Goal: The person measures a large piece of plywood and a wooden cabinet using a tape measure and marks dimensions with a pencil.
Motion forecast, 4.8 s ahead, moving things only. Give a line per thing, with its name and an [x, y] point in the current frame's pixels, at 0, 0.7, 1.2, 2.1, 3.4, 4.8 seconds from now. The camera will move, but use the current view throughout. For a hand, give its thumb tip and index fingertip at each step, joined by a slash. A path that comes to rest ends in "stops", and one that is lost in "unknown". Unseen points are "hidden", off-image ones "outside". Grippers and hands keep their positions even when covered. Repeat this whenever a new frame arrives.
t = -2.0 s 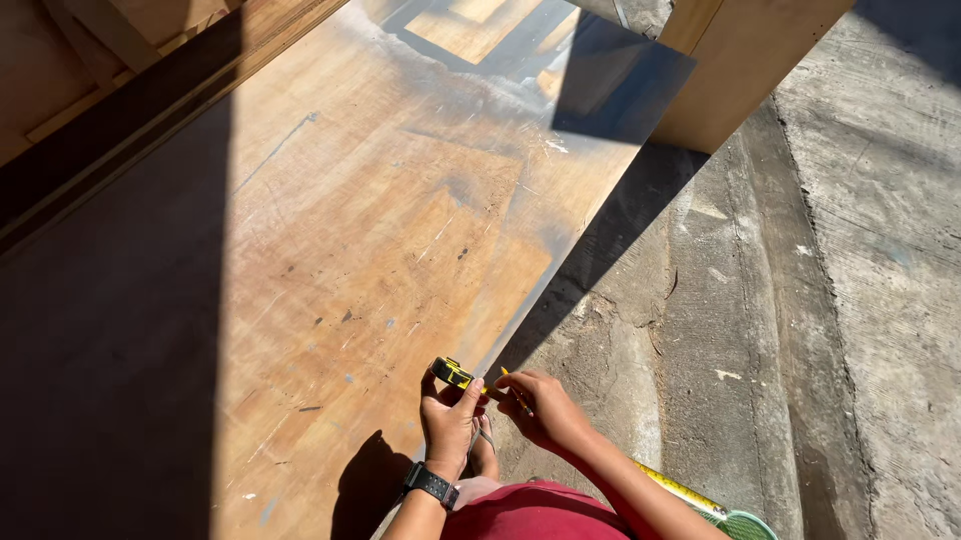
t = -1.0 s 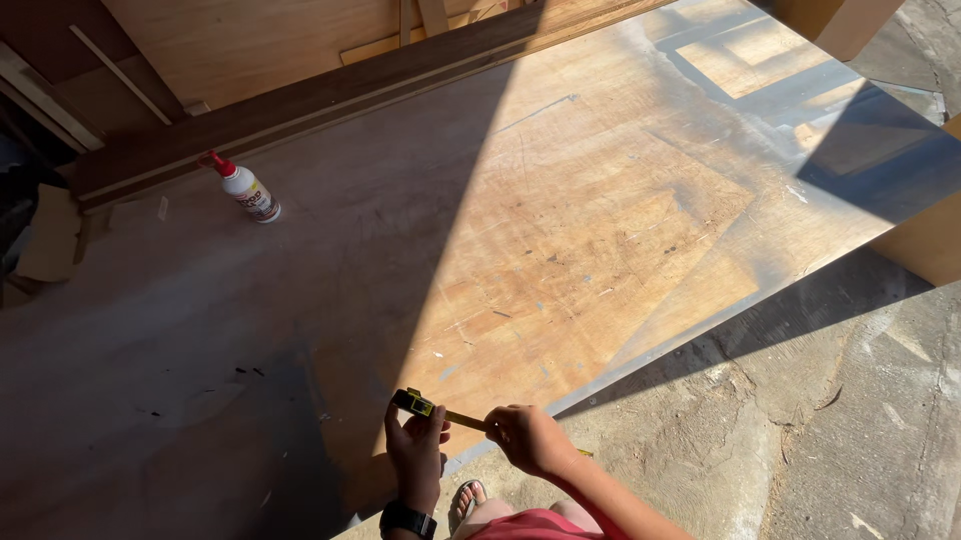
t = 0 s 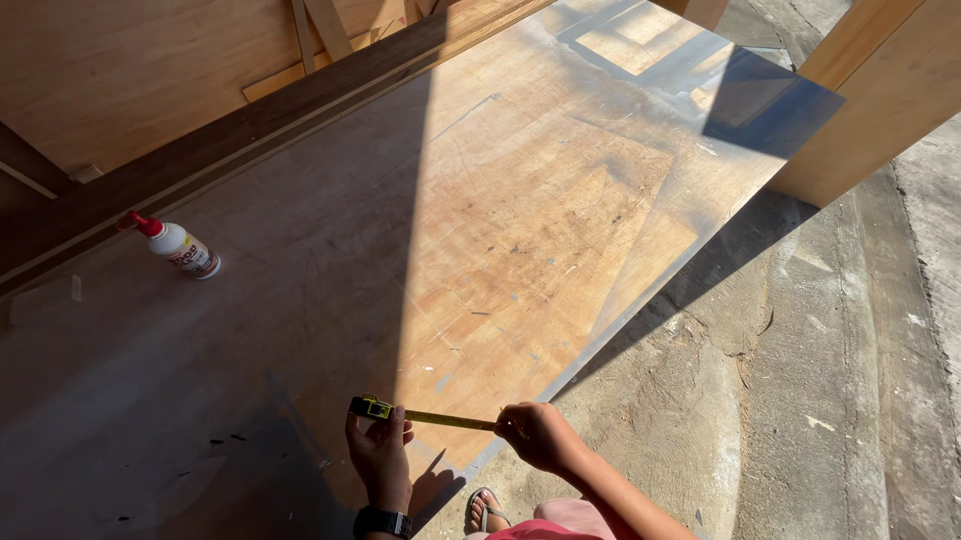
yellow and black tape measure: [371, 408] [379, 407] [400, 414] [403, 413] [502, 347] [432, 331]
yellow pencil: hidden hidden [495, 420] [501, 425] [573, 387] [525, 364]
left hand: [399, 416]/[365, 408] [405, 421]/[370, 407] [423, 429]/[396, 405] [426, 433]/[397, 404] [519, 372]/[491, 349] [452, 349]/[422, 334]
right hand: [500, 437]/[504, 446] [490, 452]/[496, 458] [489, 456]/[482, 442] [501, 453]/[487, 446] [564, 410]/[557, 412] [513, 390]/[512, 391]

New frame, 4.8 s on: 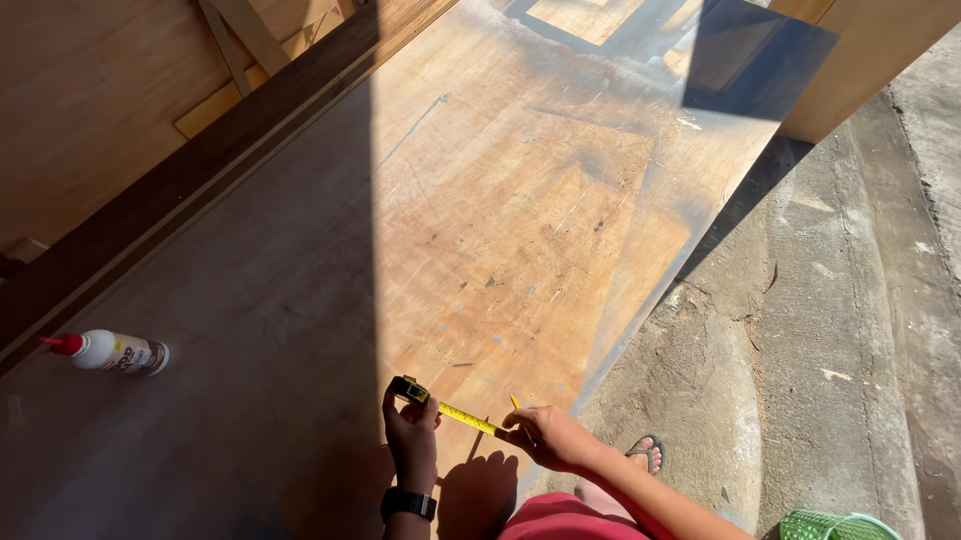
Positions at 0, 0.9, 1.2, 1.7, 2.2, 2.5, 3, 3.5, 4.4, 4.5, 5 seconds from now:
yellow and black tape measure: [410, 390] [624, 276] [707, 229] [767, 101] [855, 30] outside outside outside [760, 47] [755, 46] outside
yellow pencil: [518, 408] [735, 325] [798, 291] hidden hidden hidden hidden outside hidden hidden hidden
left hand: [434, 408]/[400, 392] [644, 298]/[620, 278] [724, 252]/[690, 225] [781, 119]/[756, 92] [867, 50]/[855, 15] [839, 12]/outside outside [786, 20]/[777, 24] [820, 81]/[821, 87] [823, 82]/[823, 87] [720, 4]/[717, 8]
right hand: [509, 442]/[508, 441] [725, 352]/[721, 356] [792, 314]/[784, 318] [870, 140]/[854, 166] [869, 40]/[862, 11] outside outside outside/[741, 1] [792, 22]/[776, 44] [784, 21]/[770, 43] outside/[650, 2]

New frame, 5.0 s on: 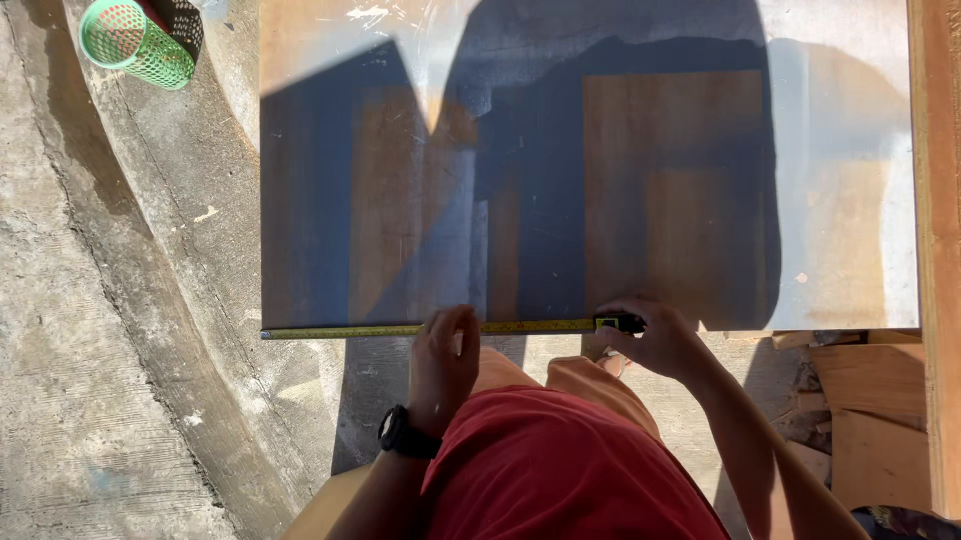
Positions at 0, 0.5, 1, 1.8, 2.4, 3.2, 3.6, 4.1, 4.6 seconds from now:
yellow and black tape measure: [619, 322] [820, 321] [875, 319] [894, 316] stops
yellow pencil: hidden hidden hidden [812, 290] [782, 312] [774, 309] stops
left hand: [477, 332]/[476, 320] [778, 380]/[795, 327] [823, 377]/[856, 332] [819, 381]/[827, 355] [825, 378]/[820, 371] stops
right hand: [602, 339]/[599, 315] [798, 339]/[799, 312] [866, 336]/[868, 311] [899, 287]/[805, 292] [752, 319]/[747, 308] [744, 317]/[734, 313] stops

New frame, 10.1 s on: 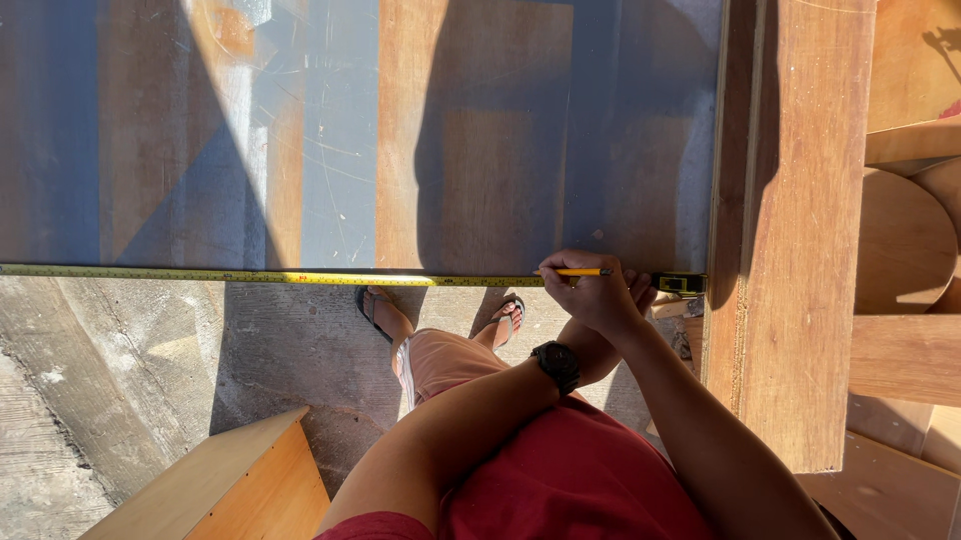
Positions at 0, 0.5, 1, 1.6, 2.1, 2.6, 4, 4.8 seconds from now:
yellow and black tape measure: [680, 283] [680, 282] [678, 282] [642, 282] [613, 261] [395, 238] outside outside
yellow pencil: [577, 272] [574, 271] [585, 255] [653, 288] [625, 263] [421, 234] [258, 276] [147, 209]
left hand: [618, 333]/[621, 332] [619, 329]/[623, 330] [618, 330]/[622, 330] [625, 317]/[657, 295] [546, 273]/[541, 276] [392, 267]/[388, 251] outside outside
right hand: [548, 276]/[541, 273] [545, 279]/[538, 278] [548, 252]/[540, 245] [647, 310]/[634, 277] [610, 286]/[597, 256] [392, 271]/[375, 232] [200, 264]/[205, 256] [112, 198]/[125, 189]

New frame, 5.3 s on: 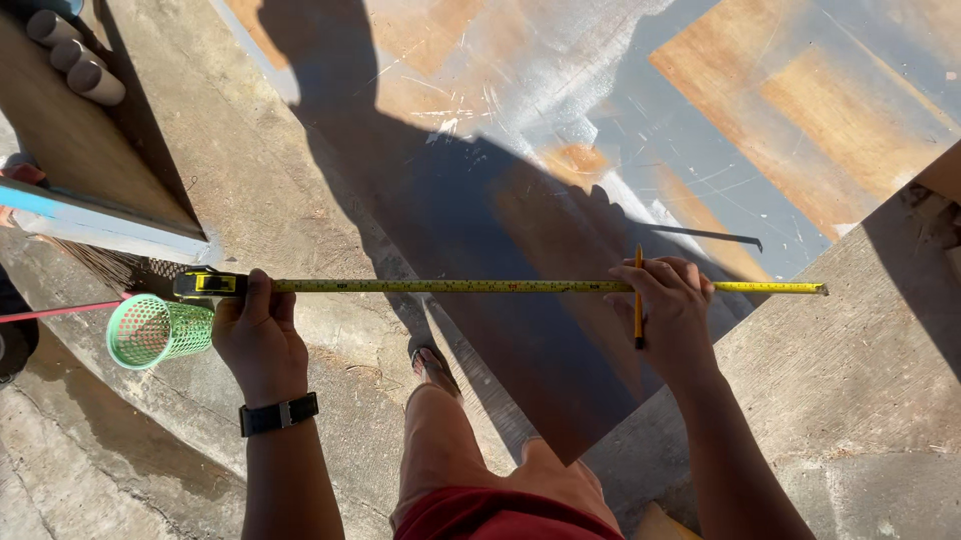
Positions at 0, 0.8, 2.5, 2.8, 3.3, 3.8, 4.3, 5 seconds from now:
yellow and black tape measure: [210, 283] outside outside outside outside outside outside outside
yellow pencil: [638, 299] [435, 84] outside outside outside outside stops
left hand: [259, 281]/[256, 295] outside outside outside outside outside outside outside
right hand: [612, 305]/[608, 279] [424, 44]/[427, 51] outside outside outside outside outside outside

